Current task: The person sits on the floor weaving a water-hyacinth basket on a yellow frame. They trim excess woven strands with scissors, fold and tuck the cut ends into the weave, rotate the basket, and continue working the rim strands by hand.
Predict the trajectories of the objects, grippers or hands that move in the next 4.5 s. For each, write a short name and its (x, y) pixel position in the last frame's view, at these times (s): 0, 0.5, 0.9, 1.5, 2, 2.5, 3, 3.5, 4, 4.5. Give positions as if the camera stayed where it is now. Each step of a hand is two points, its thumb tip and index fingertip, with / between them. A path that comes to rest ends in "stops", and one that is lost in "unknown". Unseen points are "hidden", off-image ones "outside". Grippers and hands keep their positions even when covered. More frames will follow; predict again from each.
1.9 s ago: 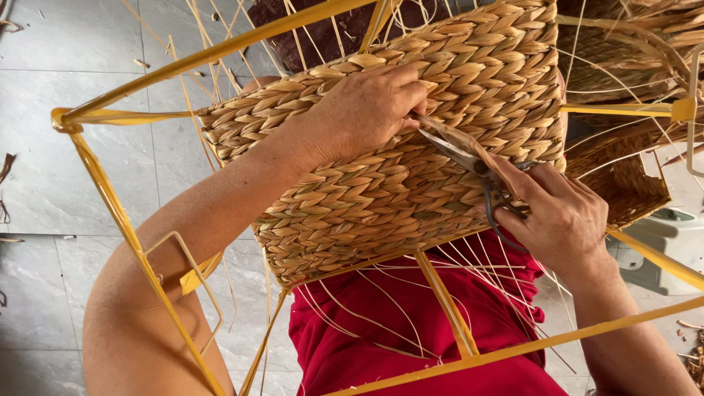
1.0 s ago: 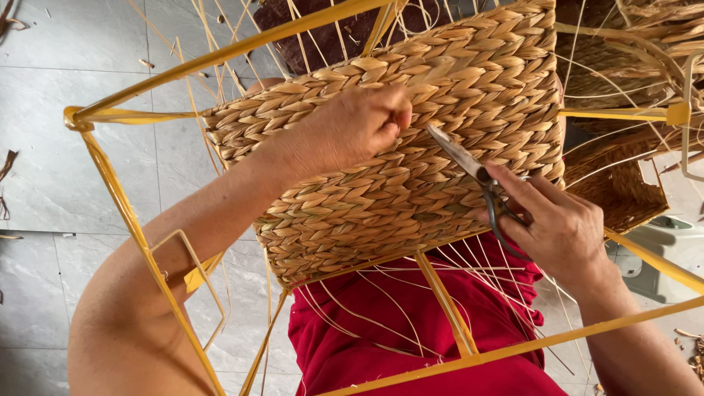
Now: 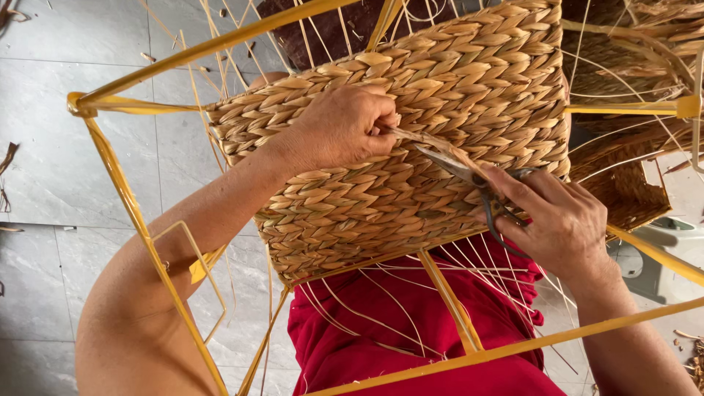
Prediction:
metal scissors: (477, 178) (471, 170) (471, 173) (411, 184) (413, 196) (458, 182) (460, 174) (456, 170) (449, 172) (437, 180)
dried water-hyacinth strand: (435, 142) (418, 123) (420, 148) (389, 167) (386, 137) (383, 139) (416, 113) (424, 126) (432, 138) (418, 138)
left hand: (389, 138)/(377, 137) (377, 132)/(365, 128) (374, 145)/(365, 134) (361, 161)/(357, 150) (356, 129)/(347, 117) (387, 150)/(376, 134) (396, 134)/(376, 122) (394, 148)/(374, 135) (385, 146)/(373, 142) (381, 152)/(373, 144)
right hand: (489, 217)/(487, 164) (487, 213)/(478, 157) (489, 219)/(480, 162) (431, 222)/(411, 170) (441, 234)/(425, 185) (475, 221)/(470, 168) (477, 219)/(471, 164) (473, 214)/(464, 158) (473, 220)/(457, 167) (451, 224)/(444, 170)

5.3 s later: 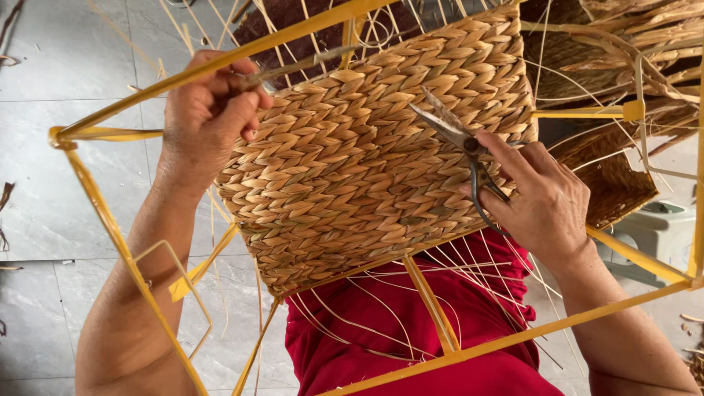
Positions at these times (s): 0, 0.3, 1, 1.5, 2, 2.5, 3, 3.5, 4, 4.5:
woven basket on yellow frame: (380, 156) (380, 156) (360, 151) (358, 157) (364, 154) (365, 157) (369, 153) (379, 158) stops
metal scissors: (470, 144) (440, 125) (415, 115) (409, 119) (443, 133) (430, 131) (429, 130) (488, 123) (470, 104) (473, 100)
dried water-hyacinth strand: (303, 64) (288, 109) hidden hidden hidden hidden hidden hidden hidden hidden
left hand: (247, 96)/(249, 82) (227, 101)/(238, 90) (354, 85)/(361, 59) (361, 82)/(358, 70) (356, 102)/(349, 79) (359, 82)/(351, 84) (368, 73)/(360, 85) (247, 50)/(228, 27) (375, 112)/(370, 103) (367, 91)/(355, 89)
right hand: (467, 194)/(484, 133) (455, 174)/(456, 114) (432, 167)/(428, 104) (427, 171)/(422, 110) (449, 183)/(456, 122) (451, 179)/(445, 120) (446, 184)/(442, 122) (471, 180)/(508, 115) (471, 162)/(488, 97) (472, 157)/(489, 93)

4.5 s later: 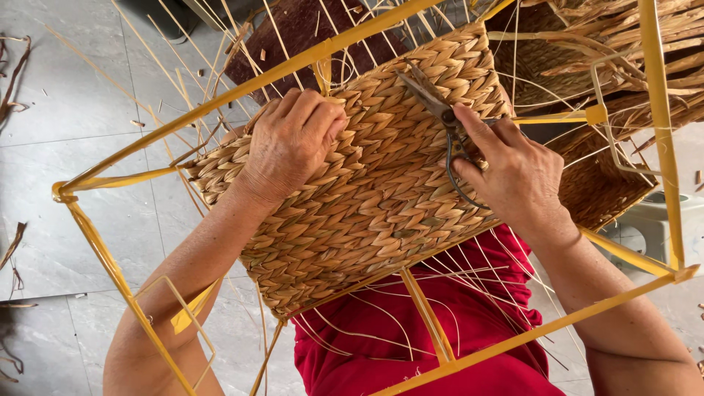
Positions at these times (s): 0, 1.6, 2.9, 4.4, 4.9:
woven basket on yellow frame: (363, 174) (407, 210) (438, 215) (415, 201) (428, 204)
metal scissors: (448, 116) (570, 231) (571, 210) (566, 266) (564, 255)
left hand: (346, 117)/(335, 116) outside/(257, 385) (555, 121)/(565, 112) (545, 199)/(544, 199) (559, 214)/(553, 213)
right hand: (454, 167)/(461, 109) (538, 273)/(586, 229) (556, 253)/(588, 213) (561, 304)/(585, 262) (558, 296)/(583, 251)

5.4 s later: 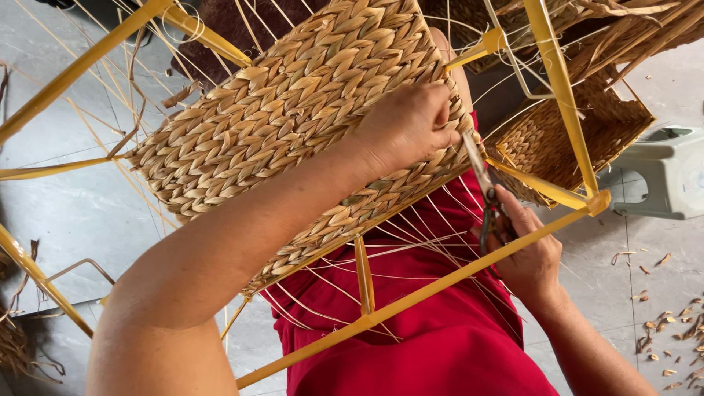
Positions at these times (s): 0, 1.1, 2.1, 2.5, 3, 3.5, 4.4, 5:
woven basket on yellow frame: (310, 137) (312, 137) (307, 139) (308, 136) (304, 133) (307, 133) (304, 136) (306, 165)
metal scissors: (489, 196) (492, 183) (481, 182) (482, 170) (483, 171) (483, 167) (466, 179) (482, 190)
left hand: (447, 129)/(435, 115) (452, 127)/(442, 125) (439, 136)/(438, 134) (449, 132)/(441, 131) (451, 131)/(437, 128) (448, 128)/(439, 127) (451, 113)/(440, 111) (254, 251)/(253, 226)
right hand: (479, 227)/(500, 186) (493, 221)/(504, 175) (476, 219)/(494, 179) (481, 214)/(498, 168) (485, 212)/(495, 169) (485, 209)/(497, 164) (472, 220)/(479, 172) (476, 228)/(492, 189)

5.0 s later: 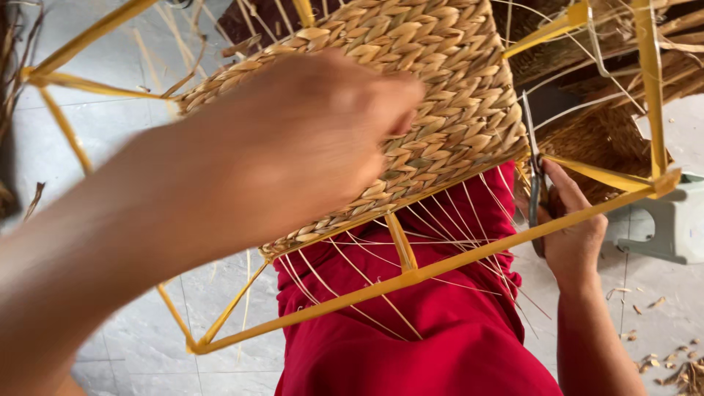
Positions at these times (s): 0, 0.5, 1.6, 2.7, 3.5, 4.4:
woven basket on yellow frame: (363, 121) (309, 143) hidden (243, 261) (277, 192) (279, 187)
metal scissors: (536, 165) (552, 206) (541, 252) outside outside (409, 218)
right hand: (523, 202)/(547, 165) (566, 264)/(577, 216) (512, 353)/(681, 289) outside outside (402, 275)/(422, 203)

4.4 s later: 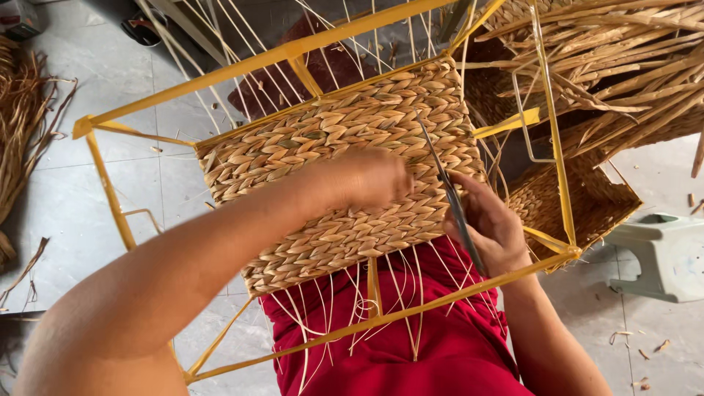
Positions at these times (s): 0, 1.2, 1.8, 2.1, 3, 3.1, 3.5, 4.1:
metal scissors: (447, 185) (425, 148) (444, 146) (435, 165) (419, 164) (426, 162) (432, 166) (428, 163)
left hand: (387, 194)/(404, 182) (409, 65)/(400, 65) (422, 66)/(414, 66) (400, 115)/(394, 110) (404, 115)/(404, 107) (408, 110)/(406, 98) (376, 128)/(375, 116) (391, 126)/(383, 114)
right hand: (445, 226)/(455, 175) (426, 189)/(438, 141) (426, 189)/(460, 140) (432, 208)/(449, 159) (429, 204)/(430, 155) (434, 201)/(438, 152) (436, 211)/(442, 158) (434, 208)/(437, 153)

